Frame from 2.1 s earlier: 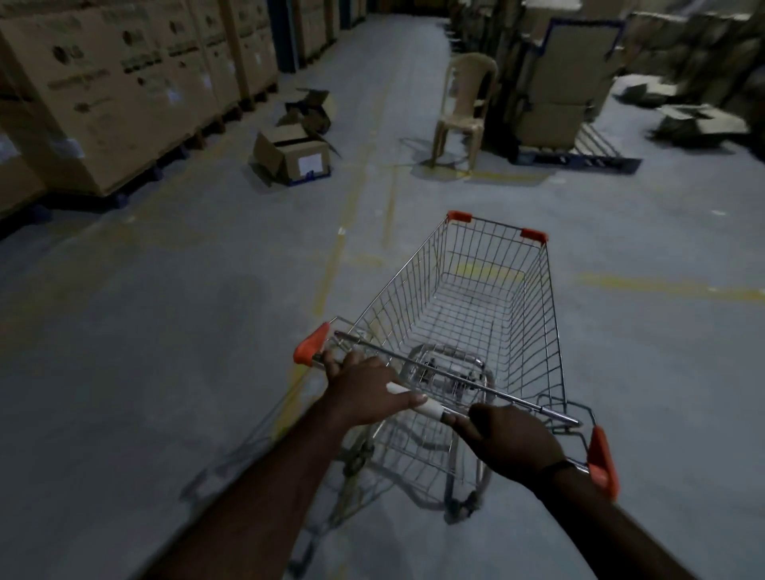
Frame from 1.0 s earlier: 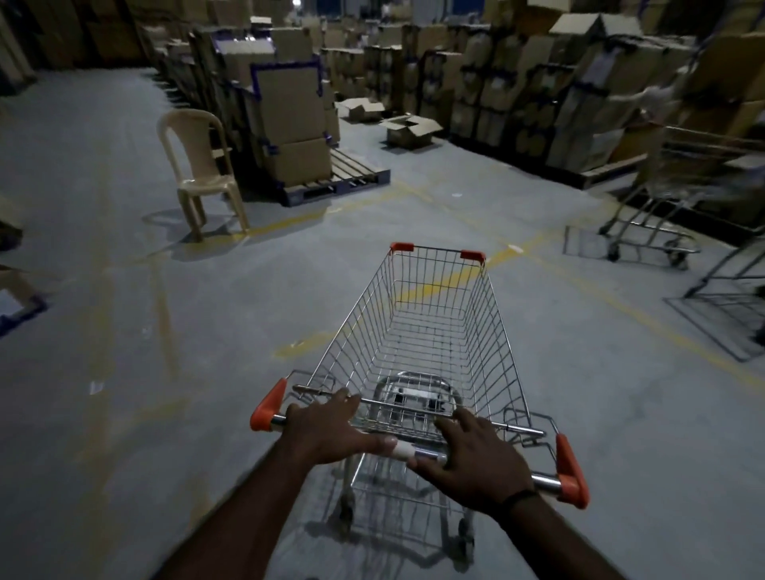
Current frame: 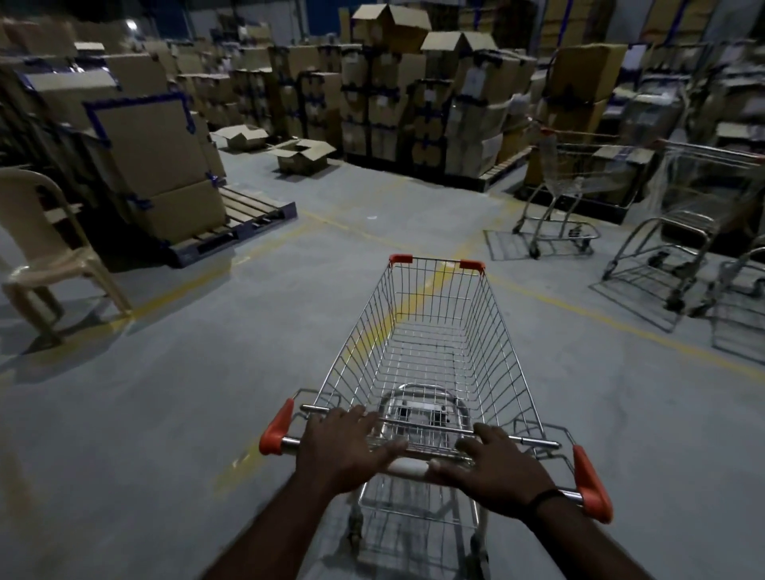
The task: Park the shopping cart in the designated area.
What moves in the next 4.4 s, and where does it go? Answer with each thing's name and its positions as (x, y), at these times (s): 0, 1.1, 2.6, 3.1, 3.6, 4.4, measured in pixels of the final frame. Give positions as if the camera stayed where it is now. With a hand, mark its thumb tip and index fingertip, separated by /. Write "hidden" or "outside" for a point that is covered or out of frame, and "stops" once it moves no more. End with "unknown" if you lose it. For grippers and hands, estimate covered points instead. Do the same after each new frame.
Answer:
wire shopping cart with white-banded handle: (428, 365) (420, 228) (449, 160) (453, 148) (475, 138) (490, 126)
left hand: (405, 441)/(377, 410) (393, 250)/(391, 251) (430, 176)/(428, 181) (441, 162)/(439, 168) (463, 149)/(460, 155) (481, 134)/(477, 141)
right hand: (433, 463)/(455, 439) (402, 262)/(423, 277) (433, 171)/(450, 189) (445, 164)/(457, 175) (468, 148)/(480, 161) (485, 134)/(496, 147)

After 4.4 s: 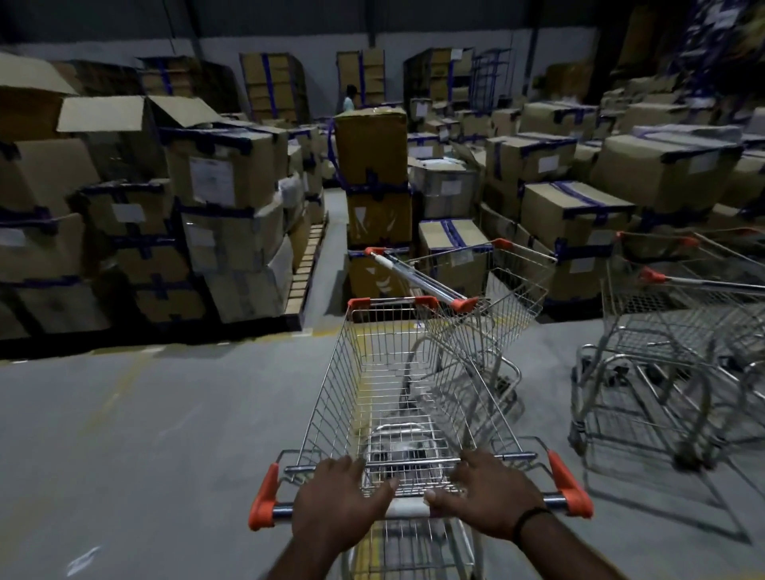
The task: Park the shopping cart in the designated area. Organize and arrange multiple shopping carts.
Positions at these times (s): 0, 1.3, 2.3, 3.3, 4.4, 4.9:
wire shopping cart with white-banded handle: (400, 413) (383, 373) hidden hidden hidden hidden
left hand: (396, 480)/(365, 457) (502, 391)/(494, 368) outside outside outside outside
right hand: (425, 493)/(450, 472) (520, 401)/(537, 392) outside outside outside outside

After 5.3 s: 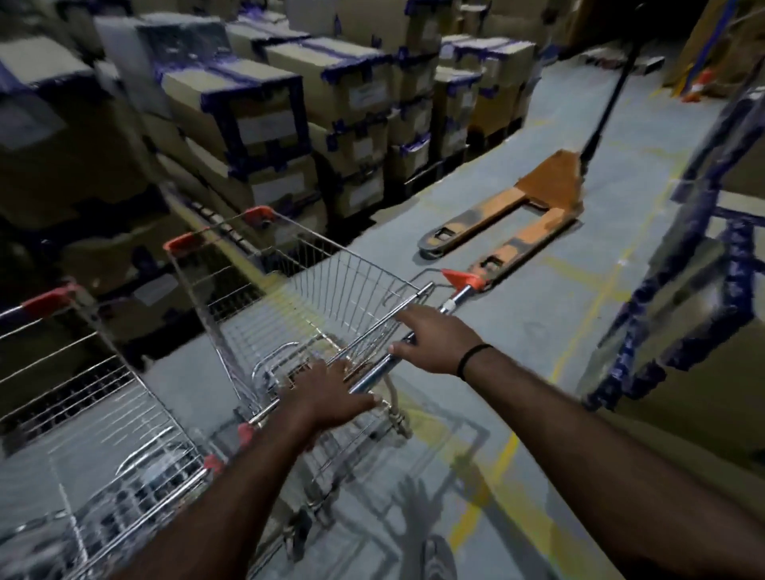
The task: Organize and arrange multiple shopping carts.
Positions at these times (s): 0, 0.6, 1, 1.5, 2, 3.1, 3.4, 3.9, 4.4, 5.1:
wire shopping cart with orange corners: (311, 329) (297, 334) (308, 346) (326, 383) (353, 405) (409, 427) (409, 424) (410, 424) (417, 391) (417, 391)
left hand: (381, 395)/(346, 358) (408, 379)/(360, 352) (447, 418)/(381, 402) (521, 506)/(427, 488) (622, 558)/(525, 579) outside outside outside outside outside
right hand: (388, 344)/(398, 320) (412, 312)/(424, 313) (448, 345)/(465, 350) (515, 399)/(523, 396) (592, 416)/(597, 413) (711, 483)/(716, 481) (727, 488)/(717, 483) (716, 481)/(716, 484) outside/(639, 550) outside

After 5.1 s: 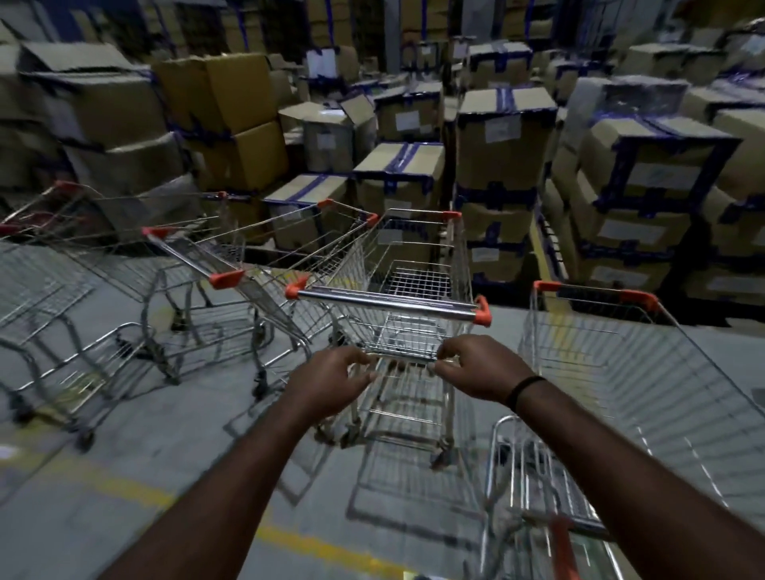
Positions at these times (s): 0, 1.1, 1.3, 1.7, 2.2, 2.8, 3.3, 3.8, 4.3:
wire shopping cart with one orange front corner: (406, 299) (400, 287) (398, 291) (398, 302) (405, 316) (418, 334) (402, 357) (376, 378) (380, 392)
left hand: (377, 372)/(369, 360) (360, 286)/(352, 288) (358, 299)/(352, 287) (355, 318)/(347, 299) (362, 344)/(346, 324) (362, 379)/(346, 348) (332, 414)/(323, 376) (270, 473)/(274, 422) (261, 510)/(269, 441)
right hand: (427, 363)/(439, 364) (418, 286)/(435, 307) (416, 290)/(435, 308) (419, 309)/(442, 318) (429, 331)/(450, 345) (439, 360)/(459, 382) (425, 394)/(445, 415) (370, 448)/(405, 461) (372, 480)/(404, 511)

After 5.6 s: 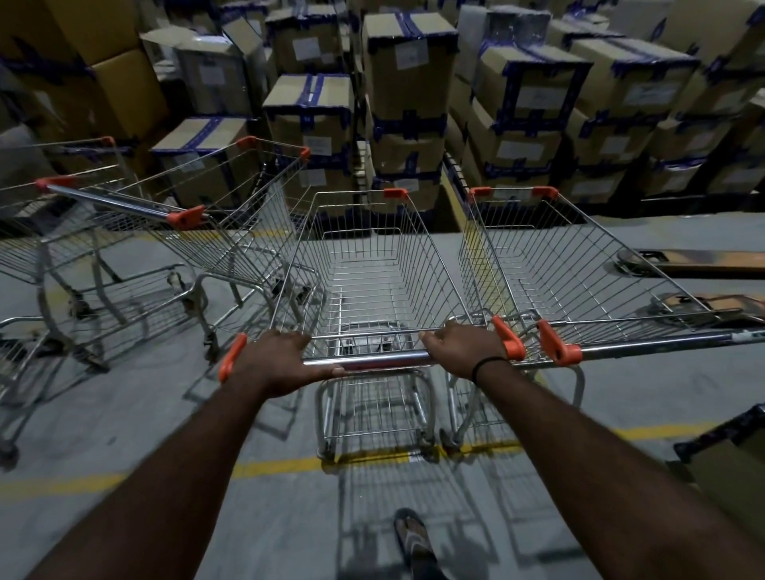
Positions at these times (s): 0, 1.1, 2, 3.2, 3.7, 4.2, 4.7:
wire shopping cart with one orange front corner: (368, 301) (391, 285) stops
wire shopping cart with orange corners: (215, 213) (215, 213) (215, 213) (202, 204) (189, 210) (186, 224) (174, 232)
left hand: (343, 369)/(310, 336) (226, 293)/(209, 293) (43, 246)/(42, 248) (99, 205)/(97, 205) (90, 226)/(85, 225) (77, 229)/(103, 230) (55, 247)/(89, 249)
right hand: (420, 329)/(441, 355) (261, 293)/(276, 286) (65, 226)/(94, 211) (143, 217)/(167, 221) (142, 232)/(169, 233) (140, 227)/(187, 237) (127, 248)/(176, 265)

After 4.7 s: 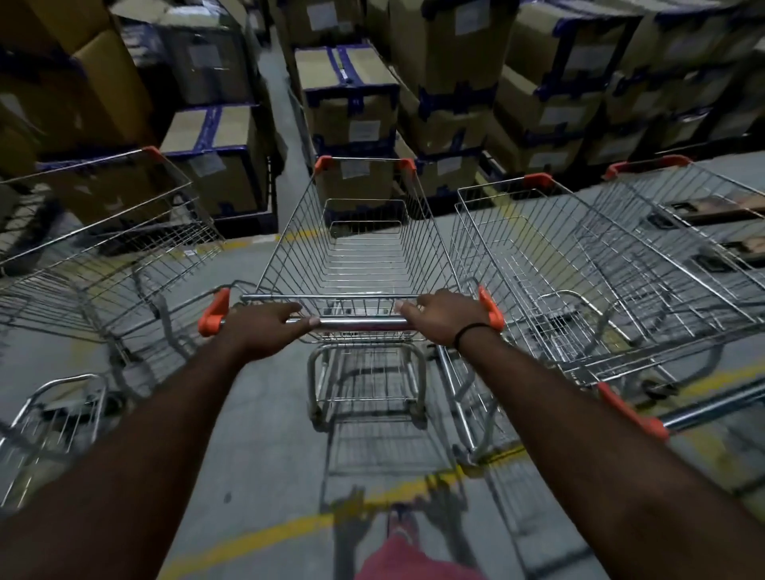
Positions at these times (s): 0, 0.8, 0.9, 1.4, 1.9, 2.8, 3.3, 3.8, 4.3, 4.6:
wire shopping cart with orange corners: (365, 263) (353, 300) (356, 305) (365, 323) (367, 333) (372, 349) (371, 348) (391, 323) stops
left hand: (321, 316)/(299, 303) (338, 406)/(300, 375) (353, 408)/(309, 380) (380, 442)/(324, 411) (391, 470)/(327, 434) (417, 528)/(344, 477) (366, 542)/(328, 509) outside/(119, 544) outside outside
right hand: (397, 300)/(420, 307) (425, 371)/(442, 359) (441, 379)/(454, 365) (468, 409)/(478, 389) (488, 428)/(490, 406) (516, 472)/(512, 439) (505, 464)/(509, 439) (210, 557)/(235, 478) outside outside

